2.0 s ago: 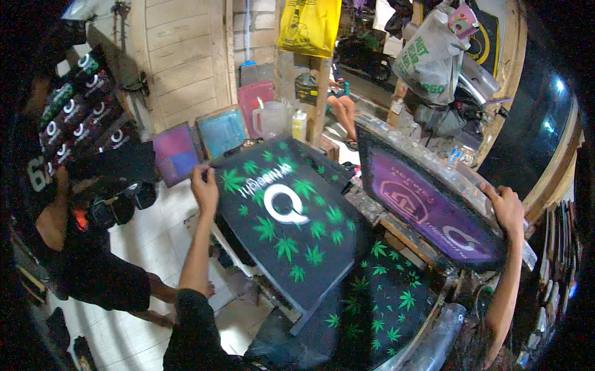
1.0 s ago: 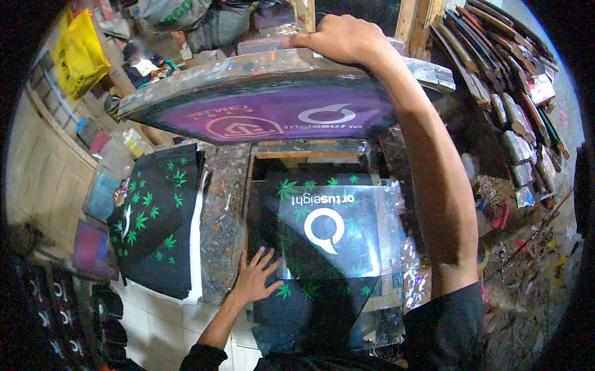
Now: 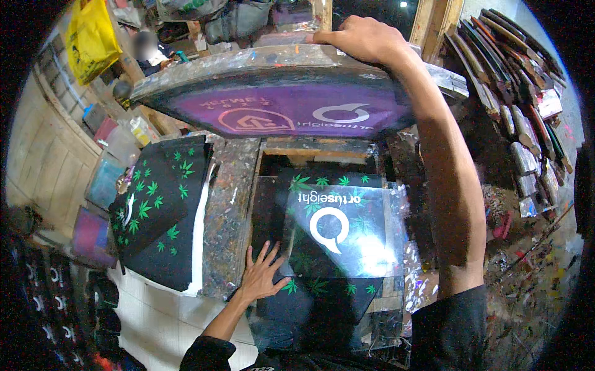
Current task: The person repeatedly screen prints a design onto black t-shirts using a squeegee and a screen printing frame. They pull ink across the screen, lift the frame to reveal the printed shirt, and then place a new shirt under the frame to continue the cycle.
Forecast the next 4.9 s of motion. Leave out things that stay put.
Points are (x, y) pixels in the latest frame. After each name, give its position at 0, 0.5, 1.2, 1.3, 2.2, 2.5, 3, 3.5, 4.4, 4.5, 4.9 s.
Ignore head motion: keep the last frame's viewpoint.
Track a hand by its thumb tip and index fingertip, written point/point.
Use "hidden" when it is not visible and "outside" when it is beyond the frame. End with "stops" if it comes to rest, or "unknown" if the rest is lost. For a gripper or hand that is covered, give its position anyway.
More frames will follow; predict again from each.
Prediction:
wooden screen printing frame with purple mesh: (290, 97) (292, 164) (293, 216) (291, 216) (294, 219) (291, 219) (301, 219) (305, 220) (300, 215) stops
wooden squeegee: (314, 39) (345, 128) (333, 183) (332, 186) (325, 234) (335, 175) (331, 268) (324, 279) stops
clear plastic film with white logo: (342, 230) (412, 225) stops
black fabric with green leaf print: (324, 255) (312, 304) stops
left hand: (289, 282)/(285, 254) (277, 231)/(265, 206) (259, 275)/(257, 274) (261, 275)/(259, 275) (262, 279)/(266, 285) (260, 281)/(264, 286) (260, 277)/(260, 282) (252, 274)/(256, 277) (243, 278)/(257, 283) (241, 279)/(259, 285) (240, 269)/(254, 274)
right hand: (310, 41)/(339, 39) (315, 131)/(346, 115) (321, 195)/(330, 189) (321, 191)/(330, 181) (318, 241)/(322, 227) (316, 182)/(329, 169) (324, 268)/(327, 260) (449, 304)/(473, 314) (449, 322)/(453, 319) (449, 321)/(453, 318) (461, 306)/(454, 316)

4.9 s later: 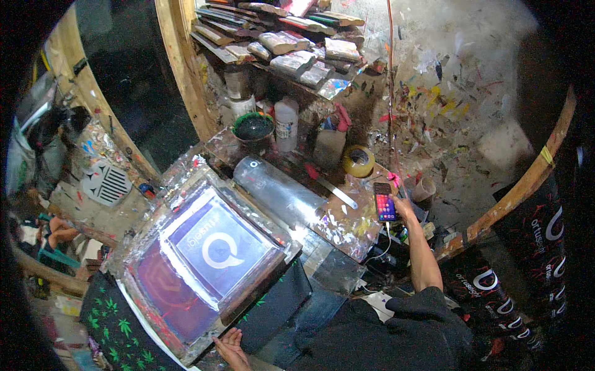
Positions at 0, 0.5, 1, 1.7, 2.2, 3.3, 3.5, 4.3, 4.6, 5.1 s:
wooden screen printing frame with purple mesh: (200, 264) (201, 264) (200, 263) (201, 262) (171, 273) (100, 202) (100, 195) (99, 192) (100, 195) (103, 198)
wooden squeegee: (255, 288) (255, 288) (255, 288) (255, 288) (226, 259) (83, 128) (86, 122) (97, 121) (110, 109) (94, 121)
smartphone with charging cable: (384, 201) (384, 197) (384, 199) (384, 197) (360, 233) hidden hidden hidden hidden hidden
black fabric with green leaf print: (272, 308) (272, 308) (272, 308) (272, 308) (272, 308) (111, 355) (125, 365) (134, 367) stops
left hand: (210, 337)/(223, 330) (212, 340)/(218, 332) (210, 337)/(216, 328) (208, 336)/(221, 328) (185, 348)/(195, 331) outside outside (144, 337)/(146, 341) (144, 335)/(141, 341) (140, 335)/(140, 337)
right hand: (389, 193)/(394, 205) (378, 199)/(386, 188) (371, 207)/(395, 201) (364, 196)/(388, 185) (199, 297)/(210, 270) (69, 135)/(97, 113) (72, 135)/(102, 110) (66, 147)/(97, 124) (71, 148)/(100, 122) (75, 138)/(102, 115)

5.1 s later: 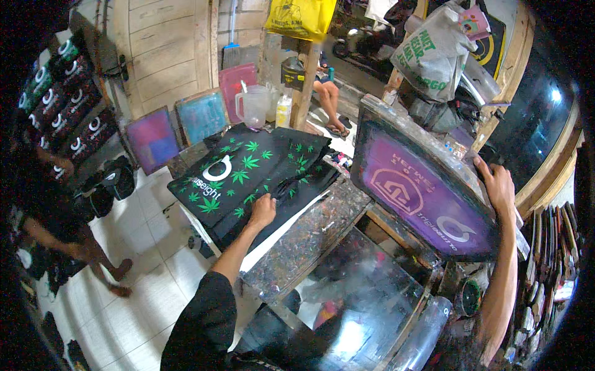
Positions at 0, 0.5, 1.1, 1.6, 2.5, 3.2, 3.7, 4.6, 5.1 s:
wooden screen printing frame with purple mesh: (430, 190) (433, 198) (431, 200) (436, 202) (432, 197) (441, 196) (437, 207) (353, 273) (352, 271)
wooden squeegee: (485, 172) (481, 176) (476, 187) (475, 180) (480, 177) (483, 170) (474, 196) (344, 328) (374, 293)
clear plastic film with white logo: (428, 334) (428, 334) (421, 338) (380, 303) (375, 305) (375, 305) (405, 318) (427, 333) (427, 333)
black fabric with green leaf print: (279, 190) (298, 202) (375, 298) (373, 305) (367, 306) (363, 306) (320, 340) stops
left hand: (275, 199)/(272, 198) (297, 229)/(303, 217) outside/(404, 370) (321, 315)/(334, 297) (310, 308)/(324, 290) (310, 311)/(322, 291) (380, 309)/(386, 290) (287, 287)/(282, 288) (291, 287)/(285, 286)
right hand: (478, 160)/(488, 176) (476, 165)/(487, 180) (457, 161)/(472, 177) (462, 157)/(473, 170) (463, 154)/(476, 169) (469, 147)/(481, 165) (460, 173)/(471, 192) (355, 323)/(357, 315) (370, 295)/(380, 285)

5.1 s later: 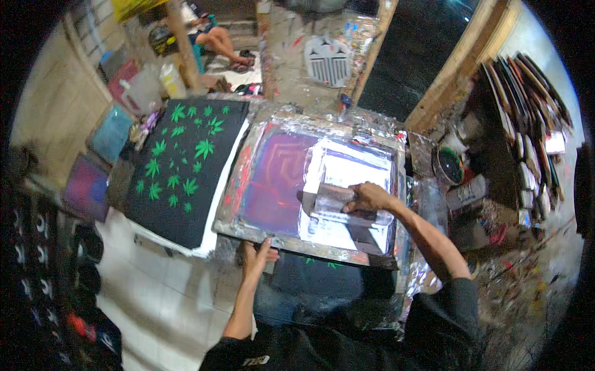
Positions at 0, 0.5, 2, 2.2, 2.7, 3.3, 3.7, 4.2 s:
wooden screen printing frame with purple mesh: (316, 190) (312, 191) (313, 192) (317, 193) (339, 189) (348, 85) (347, 74) (344, 80)
wooden squeegee: (353, 198) (366, 219) (360, 170) (354, 210) (366, 232) (417, 72) (419, 52) (407, 54)
black fabric with green leaf print: (325, 278) (325, 278) (325, 278) (325, 278) (325, 278) (346, 215) (336, 197) (188, 163)
left hand: (267, 238)/(263, 240) (267, 239)/(262, 241) (260, 243)/(257, 248) (258, 243)/(256, 248) (254, 228)/(252, 236) (359, 188)/(360, 172) (287, 135)/(283, 129) (303, 192)/(305, 175)
right hand: (347, 206)/(353, 190) (348, 219)/(365, 215) (344, 173)/(356, 163) (348, 209)/(351, 204) (347, 233)/(371, 230) (400, 67)/(426, 80) (405, 49)/(426, 61) (401, 53)/(424, 64)

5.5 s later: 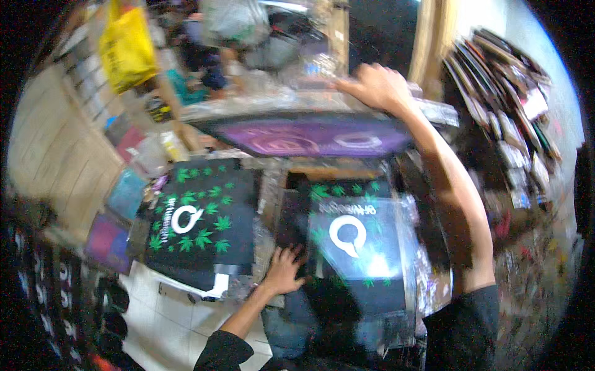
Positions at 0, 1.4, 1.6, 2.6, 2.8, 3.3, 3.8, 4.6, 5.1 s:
wooden screen printing frame with purple mesh: (311, 128) (317, 116) (320, 118) (314, 222) (314, 223) (316, 223) (314, 223) (315, 224) (317, 228)
wooden squeegee: (358, 86) (355, 73) (356, 74) (344, 253) (351, 200) (350, 178) (341, 228) (348, 222) (350, 232)
clear plastic film with white logo: (358, 239) (358, 237) (357, 236) (425, 235) stops
black fabric with green leaf print: (344, 246) (345, 248) (347, 248) (325, 305) stops
left hand: (307, 279)/(306, 256) (305, 287)/(302, 266) (310, 285)/(302, 263) (279, 278)/(280, 279) (279, 278)/(280, 279) (278, 278)/(278, 281) (278, 279)/(280, 282) (277, 279)/(280, 283) (276, 282)/(275, 285)
right hand: (333, 84)/(367, 85) (327, 73)/(358, 70) (326, 74)/(357, 72) (348, 249)/(344, 245) (343, 205)/(346, 199) (336, 190)/(342, 180) (334, 237)/(340, 222) (334, 229)/(343, 216) (344, 232)/(344, 224)

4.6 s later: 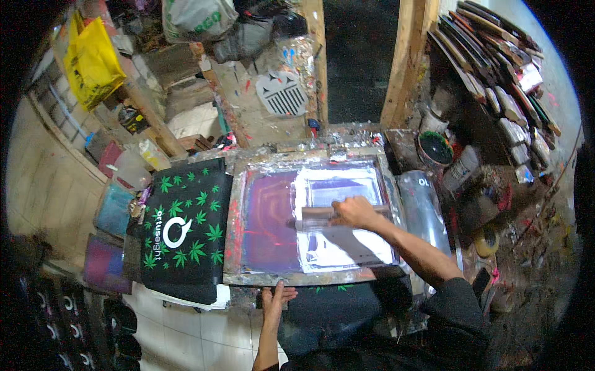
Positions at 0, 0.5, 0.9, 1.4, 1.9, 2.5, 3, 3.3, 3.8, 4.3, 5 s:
wooden screen printing frame with purple mesh: (311, 218) (314, 222) (309, 218) (297, 183) (317, 141) (310, 127) (301, 105) (303, 103) (300, 104) (300, 104) (305, 100)
wooden squeegee: (346, 212) (349, 222) (354, 246) (360, 166) (356, 117) (352, 93) (347, 67) (343, 60) (344, 59) (346, 59) (339, 51)
black fabric with green leaf print: (335, 304) (335, 304) (335, 304) (335, 304) (346, 232) (331, 234) (330, 234) (329, 235) (332, 236) (333, 236) (328, 237)
left hand: (280, 281)/(283, 284) (279, 285)/(278, 287) (282, 277)/(285, 281) (284, 229)/(280, 227) (334, 191)/(328, 179) (272, 190)/(255, 181) (267, 211)/(250, 204) stops
right hand: (332, 221)/(340, 206) (343, 224)/(342, 214) (343, 253)/(350, 239) (337, 183)/(369, 165) (328, 123)/(363, 116) (324, 98)/(360, 96) (318, 70)/(355, 71) (316, 63)/(353, 64) (317, 61)/(354, 63) (320, 60)/(354, 61) (313, 51)/(346, 54)

